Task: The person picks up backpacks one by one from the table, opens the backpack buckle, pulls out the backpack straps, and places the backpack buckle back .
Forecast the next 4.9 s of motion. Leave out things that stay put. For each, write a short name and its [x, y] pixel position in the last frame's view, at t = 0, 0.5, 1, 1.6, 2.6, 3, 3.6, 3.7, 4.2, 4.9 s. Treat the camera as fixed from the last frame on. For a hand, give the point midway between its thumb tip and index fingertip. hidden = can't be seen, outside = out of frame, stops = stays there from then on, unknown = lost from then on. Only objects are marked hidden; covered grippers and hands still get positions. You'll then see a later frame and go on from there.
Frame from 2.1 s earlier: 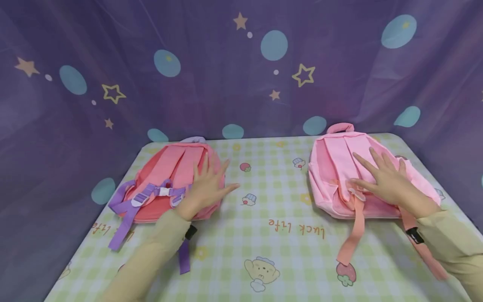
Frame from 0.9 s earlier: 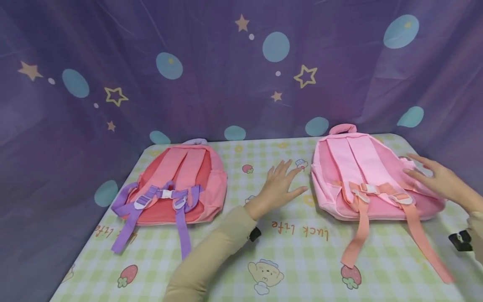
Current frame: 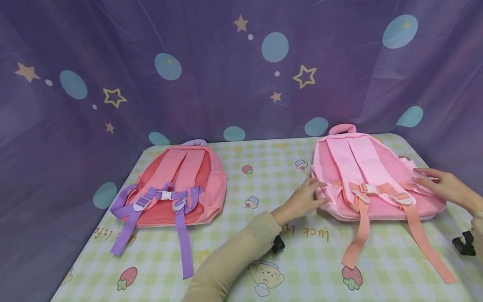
light pink backpack with peach straps: [367, 178] [366, 178] [361, 177] [341, 178] [312, 179] [301, 179] [288, 179] [287, 179] [280, 180] [278, 179]
left hand: [323, 192] [325, 195] [317, 196] [298, 195] [269, 196] [258, 196] [244, 196] [243, 196] [235, 196] [236, 190]
right hand: [410, 175] [408, 177] [400, 178] [381, 179] [351, 180] [340, 180] [327, 181] [326, 182] [319, 182] [318, 180]

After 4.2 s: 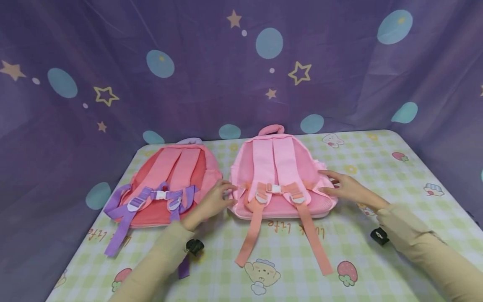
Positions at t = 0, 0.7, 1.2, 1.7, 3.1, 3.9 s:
left hand: [231, 195] [231, 189] [250, 183] [261, 184] [264, 189] [265, 187]
right hand: [315, 180] [313, 178] [299, 178] [285, 180] [271, 190] [269, 188]

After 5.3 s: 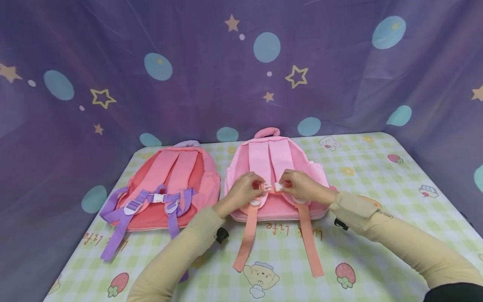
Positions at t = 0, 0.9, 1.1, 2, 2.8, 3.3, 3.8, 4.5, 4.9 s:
left hand: [259, 187] [254, 182] [252, 180] [251, 172] [249, 169] [251, 171] [253, 173] [256, 178] [255, 178]
right hand: [274, 188] [277, 190] [277, 190] [268, 178] [262, 174] [266, 173] [266, 176] [261, 178] [262, 177]

